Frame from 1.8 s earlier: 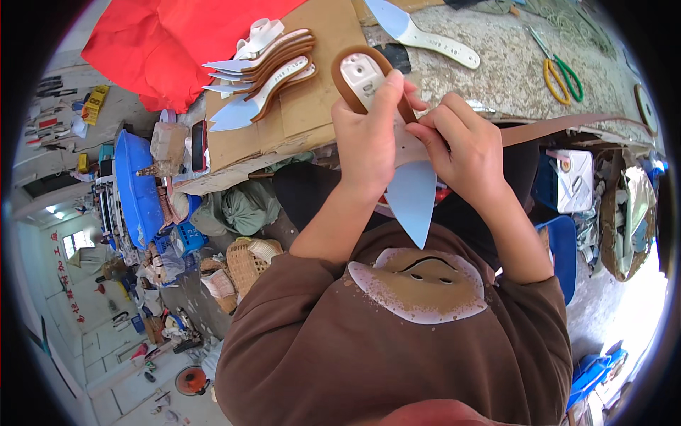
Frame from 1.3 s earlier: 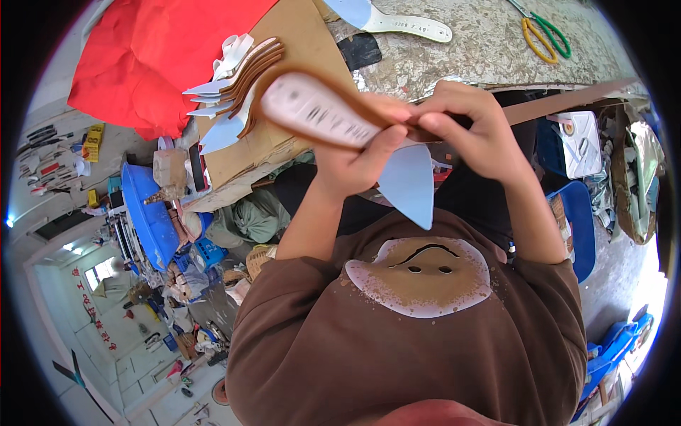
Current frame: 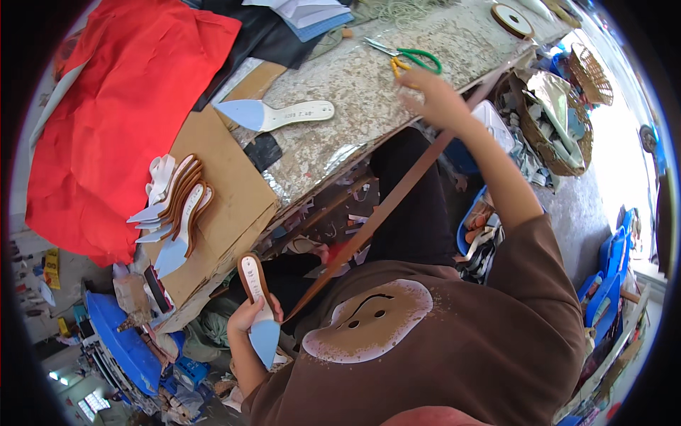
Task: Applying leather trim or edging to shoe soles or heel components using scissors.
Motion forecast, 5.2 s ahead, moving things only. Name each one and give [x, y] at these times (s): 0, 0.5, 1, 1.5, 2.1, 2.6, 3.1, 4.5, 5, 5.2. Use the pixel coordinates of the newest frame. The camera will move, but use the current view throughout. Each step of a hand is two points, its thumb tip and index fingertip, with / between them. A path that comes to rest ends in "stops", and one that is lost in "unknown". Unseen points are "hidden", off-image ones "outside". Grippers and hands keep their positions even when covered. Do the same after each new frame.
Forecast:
white insole with pointed blue toe: [259, 309] [232, 224] [284, 266] [252, 277] [290, 250] [163, 229] [181, 224] stops
white insole with pointed blue toe: [272, 115] [272, 115] [272, 115] [272, 115] [272, 115] [272, 115] [274, 162] [274, 160] [274, 160] [283, 162]
long brown leather strip: [396, 197] [360, 193] [371, 185] [413, 138] [413, 138] [413, 138] [423, 138] [413, 187] [344, 248] [358, 256]
scissors with green and yellow handles: [404, 58] [384, 94] [324, 245] [370, 194] [374, 70] stops
left hand: [264, 297]/[277, 307] [224, 206]/[236, 205] [286, 232]/[264, 227] [259, 261]/[253, 247] [258, 244]/[277, 225] [193, 170]/[180, 181] [384, 200]/[376, 182] [307, 256]/[302, 249] [310, 188]/[302, 184] [265, 146]/[259, 144]
right hand: [399, 105]/[399, 89] [397, 109]/[393, 91] [324, 272]/[315, 231] [355, 207]/[348, 177] [305, 238]/[310, 236] [304, 125]/[300, 114] [315, 170]/[303, 158] [308, 261]/[298, 237] [322, 216]/[322, 217] [321, 227]/[315, 219]

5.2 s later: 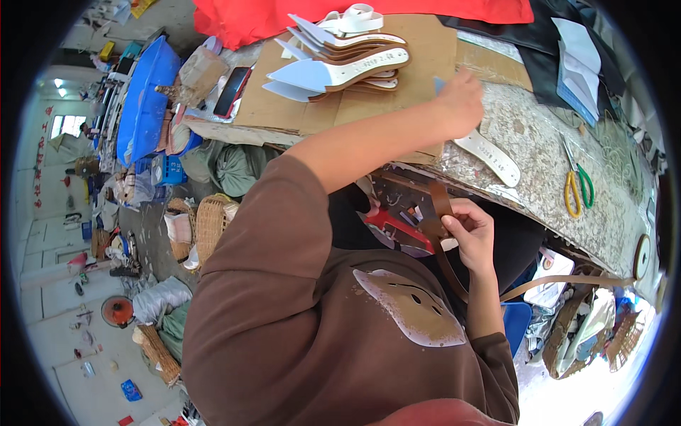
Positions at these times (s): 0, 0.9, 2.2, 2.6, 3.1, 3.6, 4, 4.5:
white insole with pointed blue toe: [470, 141] [478, 140] [480, 148] [482, 145] [467, 137] [485, 160] [496, 170] [497, 170]
long brown leather strip: [447, 268] [450, 248] [456, 241] [451, 246] [445, 249] [464, 265] [458, 261] [457, 261]
left hand: [475, 116]/[474, 109] [459, 119]/[468, 102] [462, 128]/[461, 126] [470, 124]/[467, 122] [477, 130]/[484, 133] [479, 148]/[480, 148] stops
right hand: [448, 218]/[450, 207] [487, 118]/[486, 107] [481, 130]/[481, 130] [479, 132]/[485, 134] [488, 144]/[492, 141] [495, 180]/[512, 192] [520, 181]/[521, 171] [513, 171]/[510, 161]

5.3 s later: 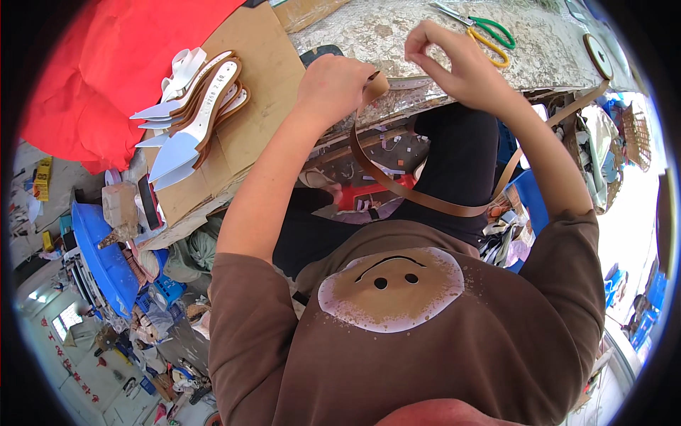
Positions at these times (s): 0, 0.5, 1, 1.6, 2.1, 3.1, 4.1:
white insole with pointed blue toe: [396, 83] [391, 84] [393, 84] [393, 82] [376, 77] [372, 81] [314, 183]
long brown leather strip: [420, 198] [419, 198] [419, 198] [414, 195] [416, 199] [424, 197] [445, 199]
left hand: [362, 81]/[363, 81] [362, 80]/[366, 77] [362, 80]/[364, 78] [364, 75]/[364, 71] [365, 74]/[361, 67] [378, 74]/[380, 66] [347, 186]/[327, 170]
right hand: [418, 60]/[413, 51] [408, 81]/[398, 70] [409, 107]/[411, 101] [363, 121]/[370, 112] [390, 65]/[394, 50] [410, 76]/[404, 70] [413, 123]/[418, 128]

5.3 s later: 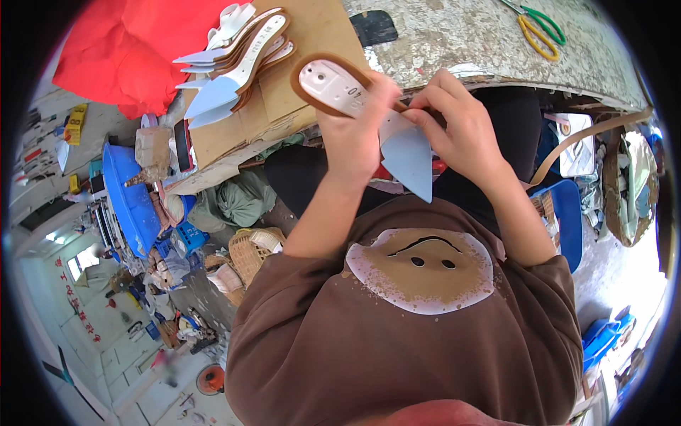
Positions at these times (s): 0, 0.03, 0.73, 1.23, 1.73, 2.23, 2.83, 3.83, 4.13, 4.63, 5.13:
white insole with pointed blue toe: [378, 117] [378, 113] [375, 134] [344, 117] [346, 76] [388, 172] [336, 119] [345, 152] [365, 148] [296, 111] [239, 48]
long brown leather strip: [548, 162] [548, 161] [543, 183] [541, 161] [502, 145] [513, 147] [509, 159] stops
scissors with green and yellow handles: [534, 23] [534, 23] [534, 23] [534, 23] [514, 33] [435, 164] [499, 82] [500, 12] stops
left hand: [383, 85]/[386, 83] [392, 91]/[393, 86] [425, 127]/[416, 104] [358, 110]/[377, 112] [352, 49]/[363, 56] [420, 134]/[404, 106] [350, 107]/[355, 97] [368, 109]/[382, 113] [376, 138]/[364, 138] [306, 92]/[304, 91] [166, 105]/[188, 98]
right hand: [412, 114]/[426, 112] [415, 112]/[426, 108] [411, 121]/[417, 120] [487, 87]/[486, 75] [531, 55]/[534, 40] [419, 195]/[436, 139] [487, 83]/[494, 57] [364, 109]/[347, 113] [405, 57]/[374, 71] [321, 55]/[309, 11] [272, 30]/[251, 20]

